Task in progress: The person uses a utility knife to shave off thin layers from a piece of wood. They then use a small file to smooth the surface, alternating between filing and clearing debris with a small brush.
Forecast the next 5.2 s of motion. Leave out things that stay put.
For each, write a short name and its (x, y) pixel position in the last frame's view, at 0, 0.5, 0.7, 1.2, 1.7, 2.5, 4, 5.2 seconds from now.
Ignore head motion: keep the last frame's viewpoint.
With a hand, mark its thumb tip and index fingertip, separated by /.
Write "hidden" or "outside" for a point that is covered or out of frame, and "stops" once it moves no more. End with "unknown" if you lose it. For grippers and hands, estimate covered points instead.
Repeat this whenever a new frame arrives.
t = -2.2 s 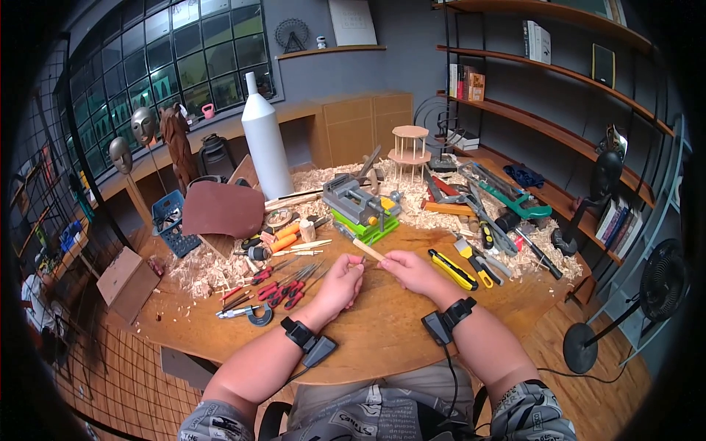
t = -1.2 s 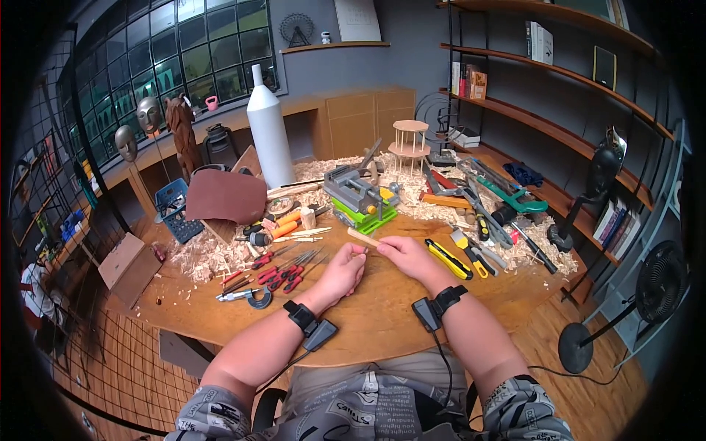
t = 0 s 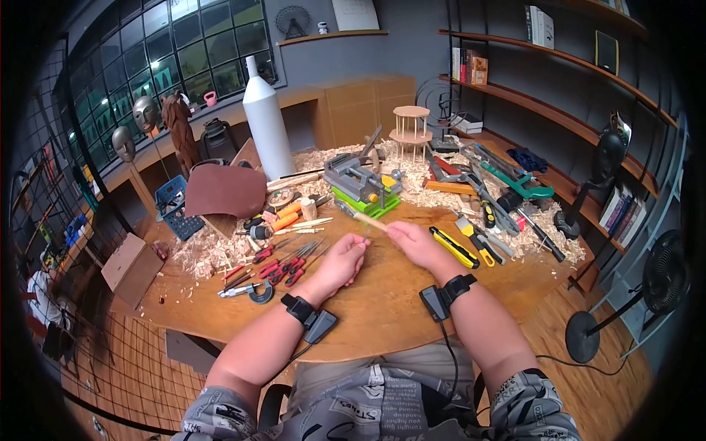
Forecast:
small flat wooden stick: (375, 224) (375, 229) (382, 223) (380, 224) (374, 230) (376, 227) (394, 224) (389, 219)
small metal needle file: (366, 236) (365, 236) (365, 232) (368, 237) (369, 235) (363, 231) (363, 213) (374, 223)
left hand: (364, 244)/(368, 245) (364, 242)/(369, 244) (363, 241)/(368, 244) (366, 243)/(372, 246) (365, 242)/(371, 244) (361, 239)/(367, 240) (358, 226)/(365, 227) (367, 234)/(374, 235)
right hand: (390, 231)/(385, 236) (388, 234)/(388, 244) (392, 229)/(397, 239) (390, 231)/(397, 239) (382, 239)/(387, 239) (386, 234)/(389, 237) (403, 231)/(405, 232) (399, 224)/(395, 235)

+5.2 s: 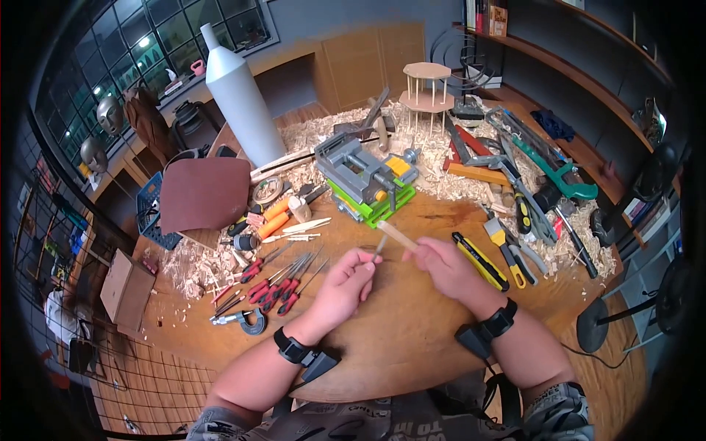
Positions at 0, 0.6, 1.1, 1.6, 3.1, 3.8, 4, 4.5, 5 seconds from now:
small flat wooden stick: (402, 238) (404, 248) (395, 251) (395, 256) (398, 264) (404, 249) (405, 249) (394, 269) (401, 256)
small metal needle file: (381, 246) (374, 245) (392, 266) (394, 266) (376, 249) (371, 242) stops
left hand: (372, 263)/(381, 260) (368, 260)/(378, 259) (387, 276)/(396, 275) (383, 274)/(392, 271) (369, 272)/(374, 270) (359, 259)/(363, 246) (360, 261)/(367, 240) (362, 265)/(368, 239) (358, 263)/(365, 245)
right hand: (415, 248)/(409, 258) (421, 242)/(413, 260) (415, 251)/(409, 266) (413, 254)/(414, 264) (408, 275)/(412, 258) (411, 264)/(423, 244) (411, 264)/(423, 243) (405, 277)/(415, 257) (411, 269)/(421, 253)

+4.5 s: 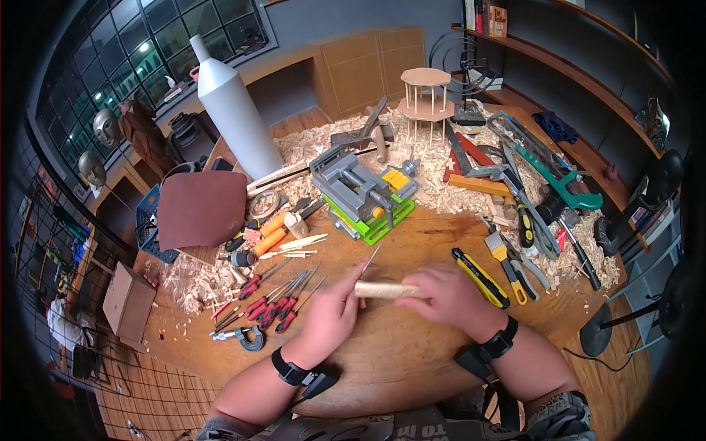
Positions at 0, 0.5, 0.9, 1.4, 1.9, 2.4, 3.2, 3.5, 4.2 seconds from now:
small flat wooden stick: (390, 291) (397, 279) (401, 282) (401, 287) (401, 284) (396, 277) (391, 270) (388, 273) (388, 276)
small metal needle file: (367, 265) (364, 263) (378, 283) (396, 292) (385, 283) (376, 274) (358, 260) (364, 262) (372, 270)
left hand: (358, 286)/(364, 259) (354, 286)/(360, 267) (363, 300)/(357, 265) (379, 306)/(362, 260) (372, 298)/(369, 264) (362, 290)/(367, 267) (347, 275)/(347, 282) (352, 278)/(350, 285) (361, 284)/(361, 292)
right hand: (401, 299)/(412, 278) (407, 292)/(417, 276) (415, 285)/(422, 275) (409, 296)/(420, 288) (405, 296)/(418, 283) (403, 291)/(415, 277) (401, 286)/(402, 268) (401, 287)/(394, 275) (397, 294)/(398, 276)

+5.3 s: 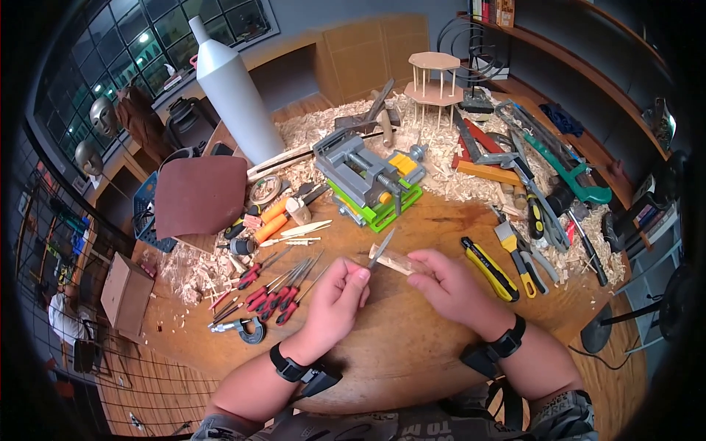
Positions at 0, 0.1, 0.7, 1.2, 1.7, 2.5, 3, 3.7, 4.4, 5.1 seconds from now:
small flat wooden stick: (397, 262) (402, 254) (422, 232) (412, 243) (399, 260) (396, 265) (396, 269) (395, 275) (403, 259) (392, 278)
small metal needle file: (377, 255) (378, 254) (368, 247) (369, 253) (376, 258) (378, 262) (372, 259) (374, 258) (386, 267) (392, 272)
left hand: (365, 272)/(364, 280) (364, 270)/(365, 280) (358, 264)/(363, 267) (362, 272)/(373, 271) (367, 273)/(376, 279) (368, 275)/(373, 283) (364, 271)/(371, 282) (366, 271)/(374, 285) (375, 278)/(380, 294) (381, 283)/(384, 299)
right hand: (409, 282)/(408, 262) (416, 270)/(413, 251) (433, 254)/(427, 239) (424, 263)/(418, 247) (409, 278)/(408, 259) (411, 279)/(402, 270) (414, 276)/(420, 297) (411, 284)/(404, 279) (416, 278)/(412, 271) (409, 292)/(404, 280)

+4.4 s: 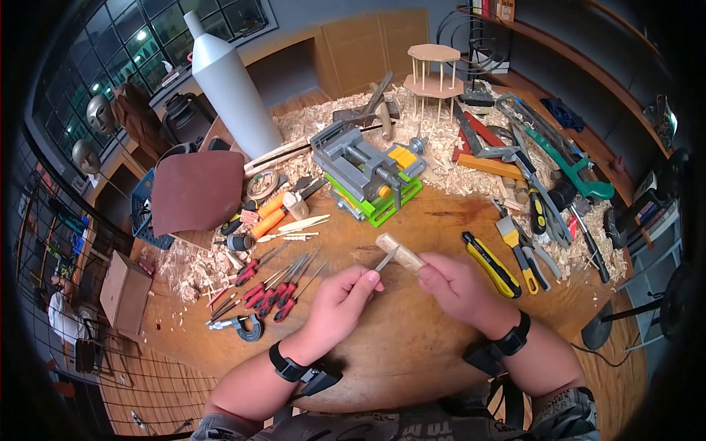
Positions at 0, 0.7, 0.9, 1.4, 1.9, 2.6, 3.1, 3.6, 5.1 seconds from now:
small flat wooden stick: (403, 255) (391, 274) (397, 266) stops
small metal needle file: (385, 262) (391, 268) (393, 270) (378, 258) (398, 274) (395, 264) (398, 269) (395, 271) (380, 256)
left hand: (374, 274)/(379, 290) (381, 279)/(383, 296) (382, 283)/(382, 300) (370, 270)/(372, 288) (389, 285)/(387, 303) (381, 273)/(383, 294) (385, 278)/(387, 299) (378, 273)/(384, 293) (372, 273)/(371, 293)
right hand: (416, 274)/(412, 267) (409, 289)/(404, 276) (412, 282)/(407, 264) (407, 283)/(404, 265) stops

